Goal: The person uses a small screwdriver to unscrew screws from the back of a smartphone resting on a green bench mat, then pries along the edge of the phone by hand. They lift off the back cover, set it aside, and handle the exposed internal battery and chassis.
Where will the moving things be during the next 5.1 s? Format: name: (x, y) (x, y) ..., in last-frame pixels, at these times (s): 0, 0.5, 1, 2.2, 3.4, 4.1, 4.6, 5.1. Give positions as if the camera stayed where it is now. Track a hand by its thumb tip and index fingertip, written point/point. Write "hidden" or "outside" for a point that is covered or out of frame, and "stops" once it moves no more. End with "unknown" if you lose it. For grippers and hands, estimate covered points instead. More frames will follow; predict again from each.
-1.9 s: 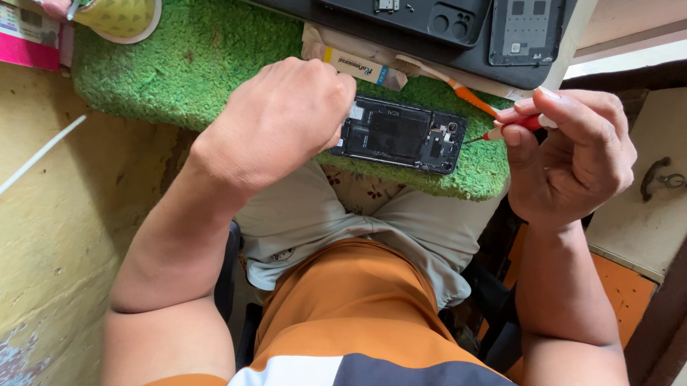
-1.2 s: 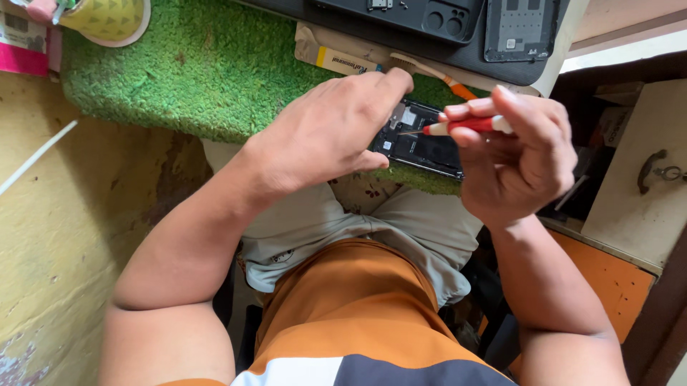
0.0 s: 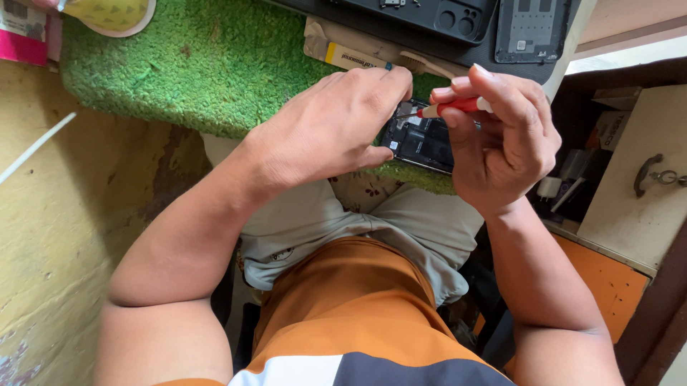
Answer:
black smartphone with open back: (440, 140) (436, 143) (440, 143) (436, 144) (431, 145) (427, 147) stops
small red and white screwdriver: (452, 107) (436, 116) (475, 108) (476, 113) (460, 113) (434, 137) (430, 138) (412, 128)
left hand: (389, 155)/(397, 96) (386, 116)/(389, 95) (388, 117)/(383, 119) (385, 117)/(379, 118) (374, 158)/(374, 123) (374, 164)/(386, 108) (376, 165)/(386, 111) (379, 160)/(389, 113)
right hand: (449, 102)/(475, 70) (438, 111)/(455, 88) (488, 102)/(507, 76) (480, 110)/(503, 84) (462, 119)/(494, 81) (435, 136)/(462, 123) (424, 136)/(447, 125) (424, 128)/(417, 120)

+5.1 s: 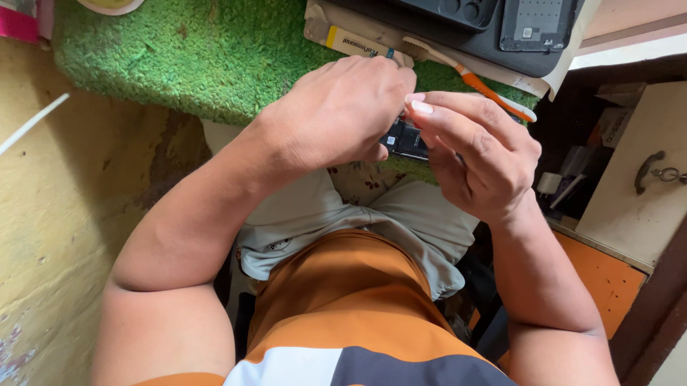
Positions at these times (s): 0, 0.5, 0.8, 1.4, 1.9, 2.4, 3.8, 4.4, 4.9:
black smartphone with open back: (423, 138) (428, 135) (430, 132) (447, 132) (445, 129) (440, 128) (434, 137) stops
small red and white screwdriver: (413, 115) (421, 120) (417, 116) (422, 123) (417, 130) (415, 132) (475, 106) (479, 102) (466, 93)
left hand: (379, 150)/(391, 101) (387, 147)/(398, 98) (385, 142)/(400, 101) (389, 144)/(407, 100) (389, 143)/(405, 104) (388, 141)/(403, 105) (382, 109)/(379, 106) unknown
right hand: (426, 116)/(419, 106) (435, 122)/(427, 105) (418, 115)/(427, 107) (415, 131)/(437, 112) (402, 142)/(424, 127) (411, 134)/(424, 127) (477, 106)/(516, 73) (480, 103)/(518, 76) (467, 94)/(505, 63)

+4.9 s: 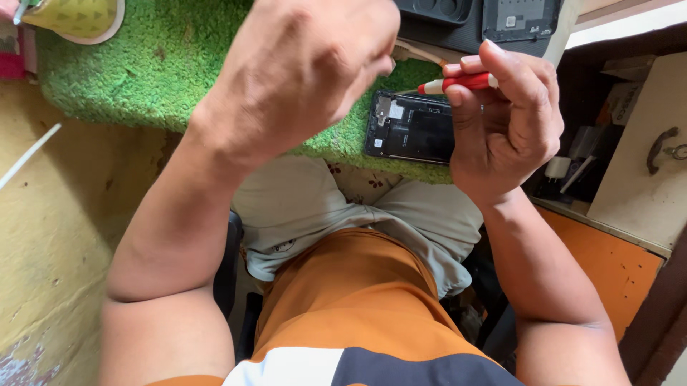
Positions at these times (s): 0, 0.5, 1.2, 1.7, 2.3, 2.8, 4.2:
small red and white screwdriver: (453, 84) (428, 99) (428, 100) (417, 104) (415, 105) (412, 102) (430, 101)
left hand: (363, 61)/(358, 53) (373, 161)/(386, 79) (370, 156)/(397, 76) (371, 154)/(398, 77) (370, 150)/(398, 74) (372, 148)/(398, 71) (367, 148)/(395, 76)
right hand: (456, 85)/(490, 50) (429, 95)/(431, 72) (434, 97)/(433, 77) (410, 113)/(429, 90) (405, 113)/(421, 100) (409, 106)/(414, 96) (415, 102)/(437, 83)

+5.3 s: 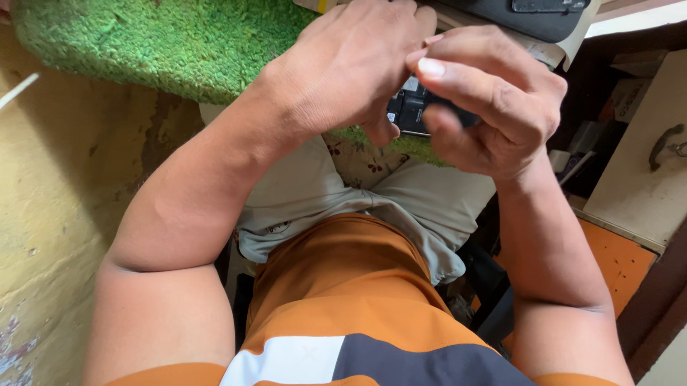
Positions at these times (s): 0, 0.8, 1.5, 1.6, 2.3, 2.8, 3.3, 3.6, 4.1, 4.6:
black smartphone with open back: (427, 109) (442, 106) (451, 106) (451, 106) (444, 108) (446, 106) (444, 108) (448, 111) (462, 102) (471, 79)
small red and white screwdriver: (421, 71) (473, 50) (548, 61) (538, 65) (447, 104) (447, 106) (457, 120) (492, 67) (461, 72) (461, 72)
left hand: (383, 127)/(414, 44) (385, 130)/(406, 46) (364, 132)/(394, 54) (373, 138)/(398, 57) (380, 137)/(405, 47) (381, 133)/(408, 47) (381, 138)/(417, 38) (394, 140)/(436, 52) (391, 106)/(382, 87) (397, 87)/(409, 67)
right hand: (407, 100)/(426, 76) (486, 47)/(500, 12) (554, 71)/(597, 19) (541, 78)/(589, 23) (438, 102)/(469, 62) (442, 103)/(470, 69) (471, 113)/(468, 103) (494, 66)/(505, 50) (517, 57)/(507, 31) (492, 97)/(505, 72)

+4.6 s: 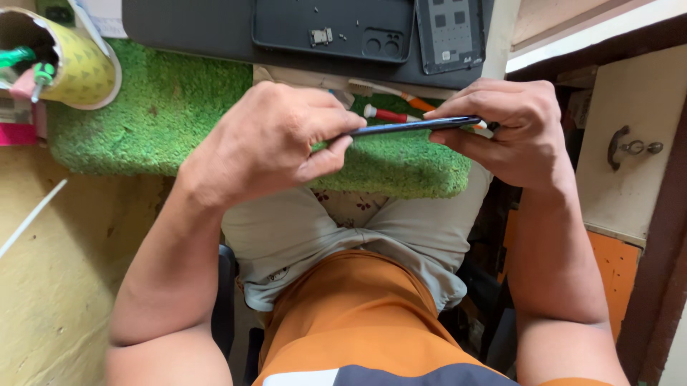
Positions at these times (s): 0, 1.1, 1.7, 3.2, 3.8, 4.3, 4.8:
black smartphone with open back: (406, 127) (415, 136) (421, 134) (430, 130) (418, 128) (415, 123) (422, 131)
left hand: (346, 143)/(353, 126) (382, 148)/(404, 132) (386, 151)/(405, 139) (409, 152)/(415, 128) (405, 145)/(401, 119) (395, 135)/(399, 114) (395, 140)/(406, 129)
right hand: (433, 136)/(436, 115) (452, 126)/(447, 117) (457, 129)/(450, 121) (453, 129)/(453, 113) (448, 123)/(449, 112) (446, 113)/(449, 97) (456, 125)/(451, 110)

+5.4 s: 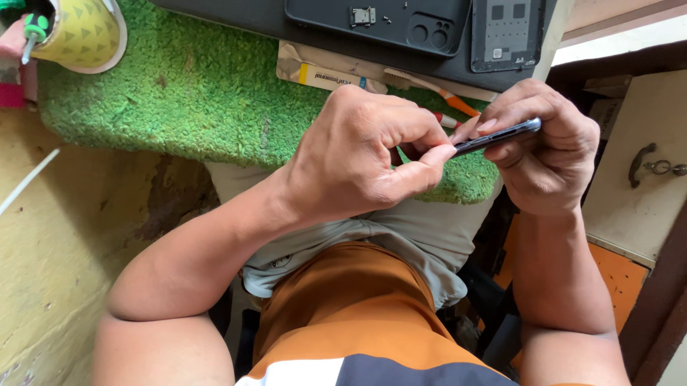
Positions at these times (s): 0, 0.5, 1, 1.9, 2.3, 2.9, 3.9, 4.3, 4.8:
black smartphone with open back: (468, 147) (460, 131) (453, 128) (482, 113) (489, 99) (505, 89) (488, 81) (490, 72) (403, 99)
left hand: (448, 154)/(436, 154) (426, 139)/(437, 122) (390, 148)/(408, 130) (387, 157)/(426, 131) (405, 132)/(439, 98) (420, 143)/(446, 80) (415, 131)/(424, 71) (438, 129)/(430, 65) (389, 105)/(353, 59)
right hand: (487, 146)/(491, 131) (494, 121)/(496, 106) (498, 111)/(500, 93) (551, 84)/(542, 80) (558, 70)/(542, 58) (576, 61)/(553, 56) (556, 63)/(535, 59) (562, 71)/(540, 62) (434, 141)/(455, 130)

